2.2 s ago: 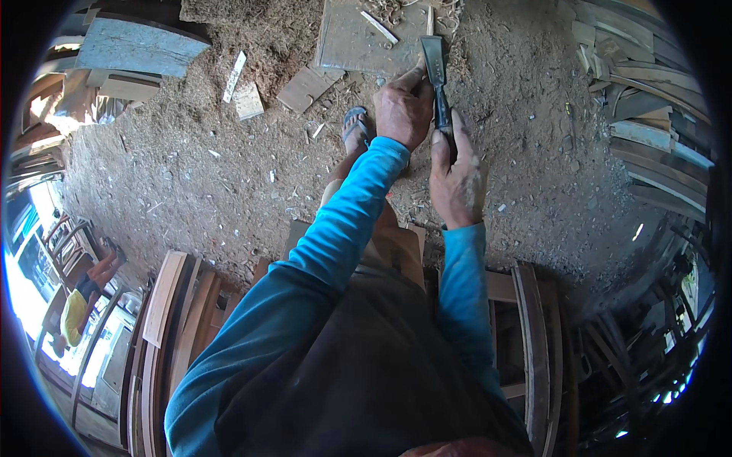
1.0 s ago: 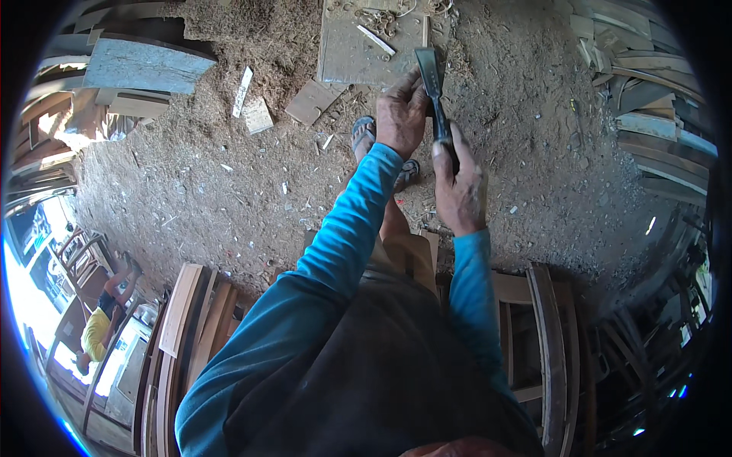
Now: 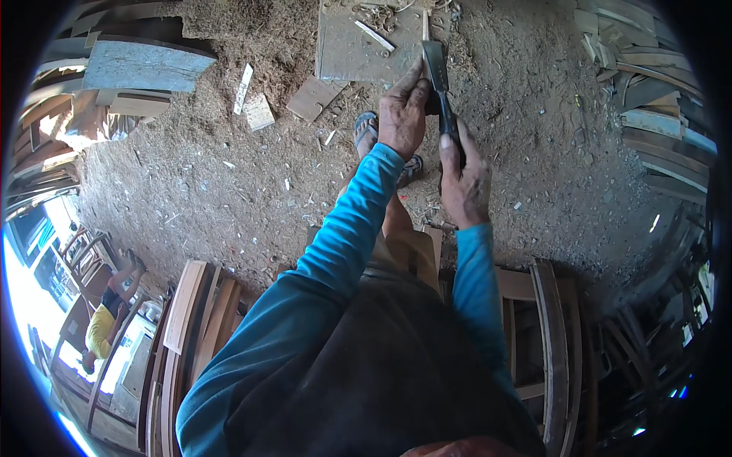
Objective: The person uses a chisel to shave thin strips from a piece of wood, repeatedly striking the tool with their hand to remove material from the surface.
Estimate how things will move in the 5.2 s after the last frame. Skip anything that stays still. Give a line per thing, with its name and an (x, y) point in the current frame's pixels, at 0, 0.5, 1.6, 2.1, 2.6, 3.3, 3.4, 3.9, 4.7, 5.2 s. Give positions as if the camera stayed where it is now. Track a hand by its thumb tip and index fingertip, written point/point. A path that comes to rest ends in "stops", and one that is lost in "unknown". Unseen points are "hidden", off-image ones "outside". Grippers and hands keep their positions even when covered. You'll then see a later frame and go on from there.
wide chisel with dark handle: (444, 101) (440, 65) hidden hidden hidden (556, 172) (551, 173) hidden hidden hidden
thin wooden stick: (426, 40) (423, 49) outside hidden hidden hidden hidden hidden hidden hidden
thin square wooden stick: hidden hidden outside outside outside outside outside outside outside (413, 85)
left hand: (424, 83)/(421, 63) (422, 82)/(418, 61) outside outside outside outside outside outside outside (379, 49)/(391, 22)
right hand: (446, 138)/(455, 116) (448, 96)/(452, 86) (484, 236)/(484, 243) (492, 215)/(492, 227) (506, 204)/(509, 218) (558, 172)/(559, 185) (555, 175)/(557, 187) (531, 209)/(535, 217) (509, 200)/(517, 203) (490, 212)/(500, 214)

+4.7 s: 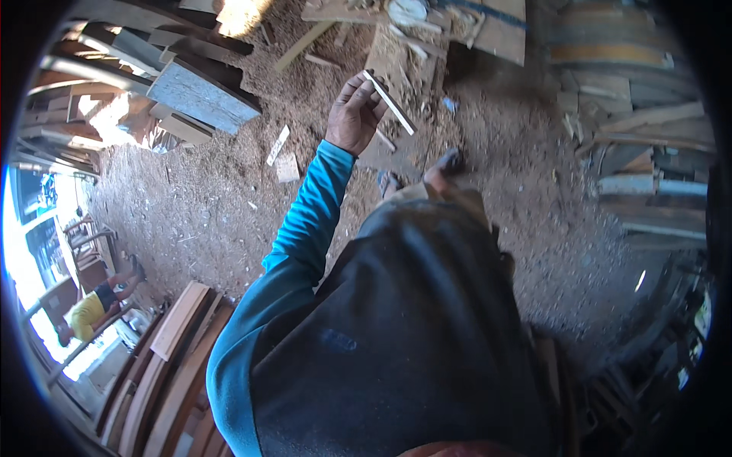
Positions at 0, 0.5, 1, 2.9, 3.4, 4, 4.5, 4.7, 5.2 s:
wide chisel with dark handle: hidden hidden hidden (417, 209) (408, 206) (408, 207) (408, 192) stops
thin square wooden stick: (389, 103) (395, 183) (413, 194) (408, 145) stops
left hand: (365, 84)/(367, 74) (383, 160)/(391, 144) (402, 213)/(410, 208) (402, 161)/(406, 153) (404, 165)/(409, 158) stops
right hand: (472, 258)/(481, 261) (457, 266)/(466, 269) (453, 275)/(462, 278) (414, 235)/(427, 215) (404, 231)/(416, 212) (405, 230)/(415, 211) (403, 217)/(416, 198) stops

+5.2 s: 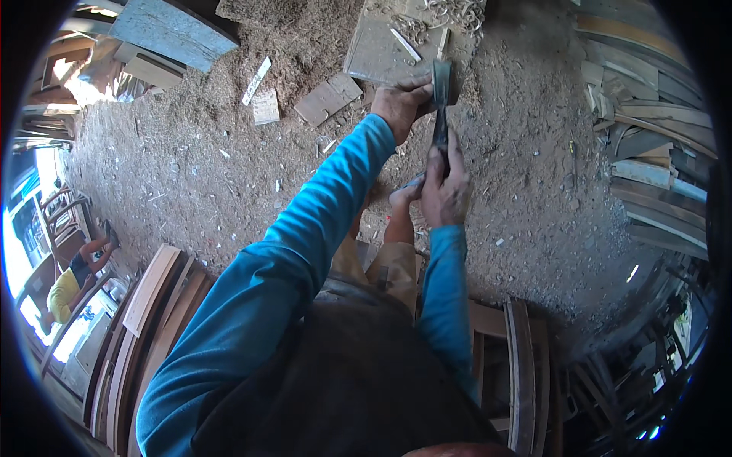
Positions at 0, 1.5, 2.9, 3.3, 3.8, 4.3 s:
wide chisel with dark handle: (441, 117) (442, 114) (449, 78) (447, 122) (455, 89) (451, 110)
left hand: (429, 87)/(435, 80) (429, 89)/(436, 81) (431, 85)/(430, 80) (434, 89)/(433, 81) (443, 92)/(438, 83) (439, 95)/(432, 84)
right hand: (434, 149)/(451, 125) (433, 150)/(445, 132) (444, 107)/(459, 94) (437, 159)/(456, 133) (446, 120)/(463, 102) (445, 149)/(454, 132)

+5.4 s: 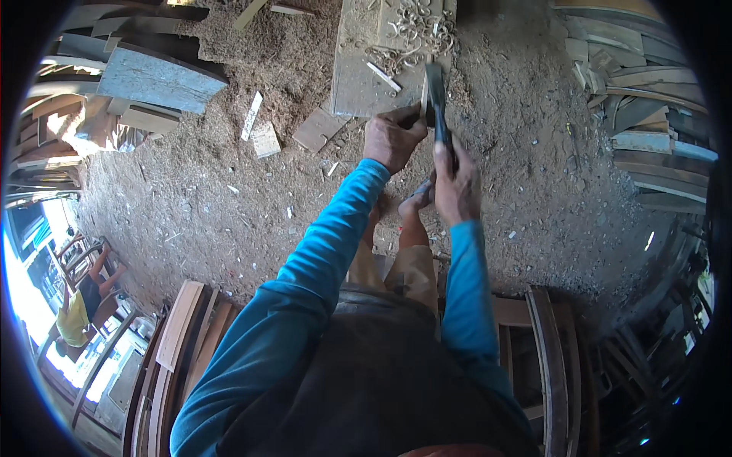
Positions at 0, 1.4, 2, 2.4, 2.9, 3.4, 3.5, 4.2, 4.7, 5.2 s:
wide chisel with dark handle: (440, 115) (430, 152) (431, 125) (433, 122) (435, 126) (444, 111) (444, 119) (440, 119) (441, 144) (431, 163)
thin square wooden stick: (424, 88) (423, 80) (422, 82) (421, 88) (424, 90) (422, 90) (420, 95) (416, 107) (414, 86) (421, 84)
left hand: (425, 121)/(417, 109) (417, 121)/(417, 108) (419, 120)/(419, 107) (419, 120)/(417, 107) (418, 122)/(413, 107) (414, 121)/(407, 106) (410, 121)/(405, 109) (399, 130)/(394, 126) (407, 128)/(402, 121) (418, 125)/(418, 115)
right hand: (439, 144)/(441, 135) (430, 190)/(441, 165) (431, 161)/(439, 139) (433, 148)/(438, 130) (432, 150)/(434, 137) (442, 140)/(437, 133) (443, 148)/(439, 136) (437, 152)/(444, 136) (434, 188)/(448, 163) (431, 202)/(436, 180)

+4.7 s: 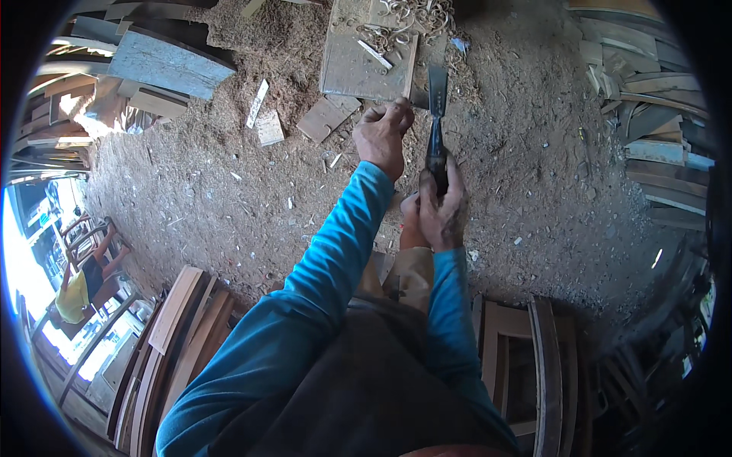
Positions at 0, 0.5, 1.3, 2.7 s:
wide chisel with dark handle: (436, 126) (424, 145) (418, 149) (420, 138)
left hand: (402, 110)/(398, 103) (412, 105)/(413, 96) (406, 109)/(404, 97) (407, 110)/(403, 97)
right hand: (426, 172)/(444, 147) (422, 187)/(430, 165) (417, 188)/(423, 171) (421, 169)/(430, 154)

